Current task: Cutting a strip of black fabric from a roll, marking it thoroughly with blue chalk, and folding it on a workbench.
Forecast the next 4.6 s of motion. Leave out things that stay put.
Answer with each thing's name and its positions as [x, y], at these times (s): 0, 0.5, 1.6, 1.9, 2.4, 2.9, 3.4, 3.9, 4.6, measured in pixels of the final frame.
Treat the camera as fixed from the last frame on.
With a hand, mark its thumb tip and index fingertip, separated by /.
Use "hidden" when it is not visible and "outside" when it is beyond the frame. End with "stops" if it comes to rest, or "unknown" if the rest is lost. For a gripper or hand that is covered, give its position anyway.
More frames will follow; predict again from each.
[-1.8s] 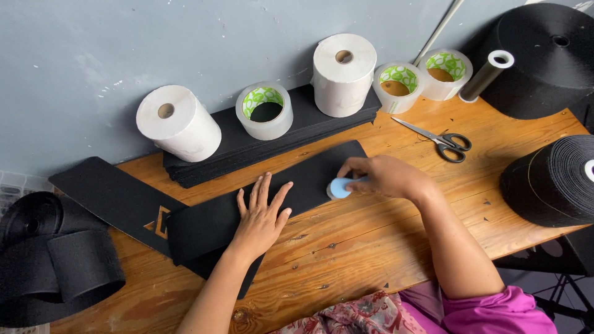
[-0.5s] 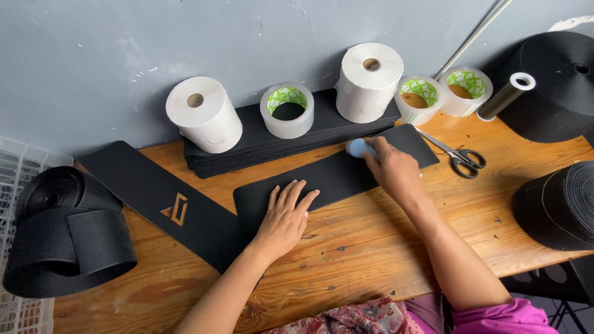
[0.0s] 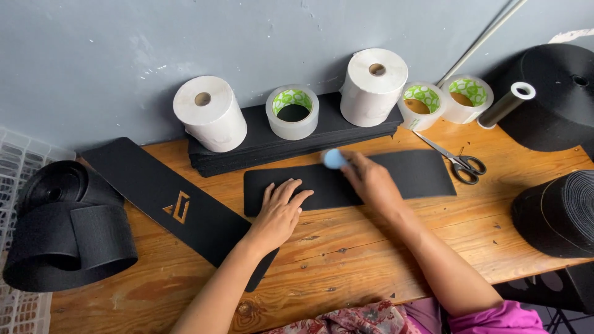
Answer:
plain black fabric strip: [345, 186] [354, 172] [345, 165] [340, 160] [328, 179] [313, 184] [314, 182] [317, 183] [323, 189]
light blue handled brush: [347, 167] [329, 181] [277, 175] [317, 167] [355, 177] [401, 157] [444, 144] [452, 154] [390, 172]
left hand: [297, 209]/[312, 194] [301, 212]/[306, 191] [325, 245]/[307, 204] [316, 231]/[307, 197] [284, 214]/[286, 183] [268, 223]/[263, 178] [258, 220]/[255, 174] [258, 220]/[256, 174] [261, 191]/[267, 170]
right hand: [342, 169]/[341, 154] [324, 181]/[321, 169] [269, 177]/[265, 170] [314, 171]/[305, 159] [355, 178]/[352, 168] [400, 159]/[398, 151] [427, 152]/[440, 141] [432, 160]/[436, 168] [381, 179]/[375, 152]

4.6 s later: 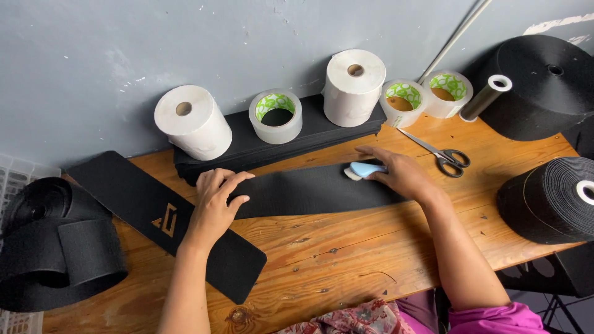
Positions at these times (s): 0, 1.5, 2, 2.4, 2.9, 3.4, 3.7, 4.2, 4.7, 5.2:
plain black fabric strip: [308, 190] [302, 185] [302, 186] [288, 193] [292, 188] [280, 196] [243, 217] [250, 208] [258, 203] [259, 203]
light blue handled brush: [374, 169] [359, 165] [351, 163] [332, 175] [377, 153] [367, 157] [363, 151] [355, 180] [369, 167] [363, 159]
left hand: [247, 196]/[251, 175] [284, 214]/[289, 191] [288, 214]/[300, 196] [300, 218]/[311, 200] [288, 211]/[298, 198] [287, 209]/[296, 188] [296, 214]/[295, 187] [294, 215]/[307, 190] [298, 211]/[308, 191] [299, 212]/[308, 191]
right hand: [366, 177]/[358, 150] [360, 171]/[353, 161] [350, 170]/[343, 156] [331, 180]/[320, 166] [376, 157]/[373, 144] [369, 163]/[363, 152] [363, 161]/[355, 143] [360, 192]/[355, 178] [372, 174]/[365, 164] [365, 166]/[356, 154]

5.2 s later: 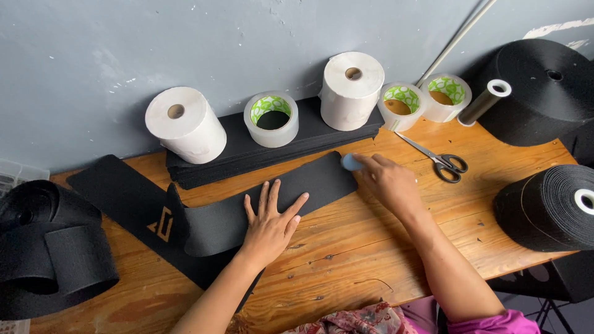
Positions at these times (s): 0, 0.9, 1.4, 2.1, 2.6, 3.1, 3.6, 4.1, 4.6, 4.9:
plain black fabric strip: [255, 208] [255, 206] [271, 203] [335, 174] [291, 185] [239, 195] [239, 194] [243, 192] [287, 185] [288, 207]
light blue handled brush: [362, 165] [345, 169] [341, 169] [312, 194] [399, 148] [385, 154] [388, 181] stops
left hand: [296, 218]/[306, 196] [292, 219]/[296, 194] [295, 220]/[296, 192] [307, 230]/[301, 201] [257, 222]/[239, 191] [242, 225]/[216, 181] [249, 223]/[242, 196] [270, 232]/[256, 200] [229, 207]/[251, 192] [221, 201]/[237, 191]
right hand: [363, 172]/[355, 159] [350, 171]/[341, 162] [347, 172]/[340, 162] [318, 195]/[309, 188] [400, 154]/[400, 141] [375, 154]/[374, 131] [275, 205]/[255, 181] [263, 236]/[238, 198] [362, 154]/[369, 101] [368, 179]/[346, 168]

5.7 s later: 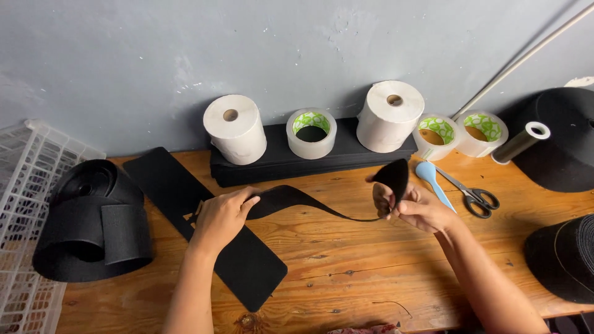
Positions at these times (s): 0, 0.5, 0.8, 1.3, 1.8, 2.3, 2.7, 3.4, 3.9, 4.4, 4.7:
plain black fabric strip: [316, 203] [333, 187] [316, 195] [329, 176] [314, 184] [310, 189] [314, 182] [312, 181] [314, 199] [313, 192] [313, 197]
left hand: [253, 198]/[257, 194] [243, 212]/[231, 194] [215, 201]/[213, 179] [216, 172]/[216, 169] [215, 198]/[205, 192] [207, 195]/[203, 189] [203, 194]/[198, 183] [205, 200]/[198, 182] [225, 207]/[217, 209] [240, 216]/[236, 190] [241, 212]/[237, 202]
right hand: [392, 207]/[381, 192] [419, 179]/[424, 192] [412, 184]/[407, 187] [429, 170]/[427, 156] [420, 180]/[417, 161] [423, 186]/[421, 182] [423, 180]/[425, 167] [419, 193]/[418, 162] [410, 196]/[414, 195] [397, 201]/[394, 175] [397, 195]/[399, 186]

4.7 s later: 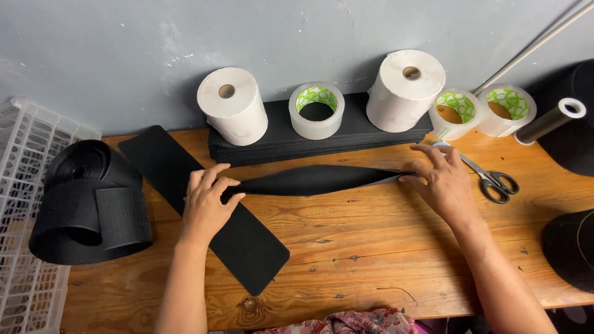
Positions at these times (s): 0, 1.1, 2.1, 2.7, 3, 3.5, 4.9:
plain black fabric strip: [316, 180] [321, 182] [320, 189] [320, 185] [323, 184] [327, 185] [310, 189]
left hand: [241, 195]/[236, 184] [265, 194]/[265, 182] [261, 202]/[268, 181] [266, 196]/[262, 189] [267, 197]/[262, 186] [271, 199]/[265, 194] [302, 209]/[302, 174]
right hand: [406, 178]/[408, 168] [388, 176]/[391, 178] [386, 193]/[384, 175] [388, 179]/[390, 178] [386, 182]/[388, 176] [395, 173]/[403, 177] [380, 179]/[384, 167]

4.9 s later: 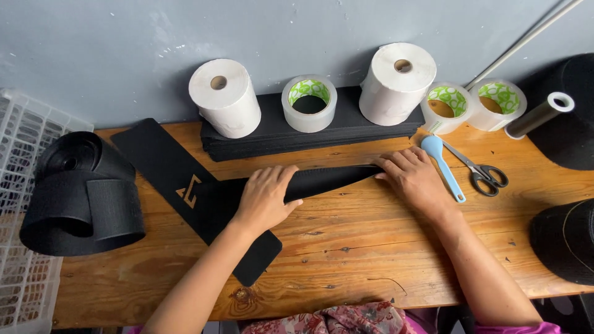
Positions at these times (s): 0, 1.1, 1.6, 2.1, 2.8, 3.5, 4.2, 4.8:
plain black fabric strip: [304, 183] [299, 180] [302, 181] [291, 177] [289, 173] [300, 181] [321, 185] [334, 173]
left hand: [297, 203]/[296, 168] [296, 185]/[296, 176] [299, 185]/[296, 182] [293, 181]/[290, 177] [287, 177]/[284, 174] [302, 185]/[299, 179] [306, 190]/[304, 183] [290, 186]/[289, 173]
right hand: [374, 173]/[377, 161] [320, 180]/[324, 179] [319, 183]/[322, 179] [335, 176]/[336, 170] [373, 178]/[368, 161] [338, 183]/[338, 172] [329, 183]/[329, 183] [345, 170]/[345, 173]

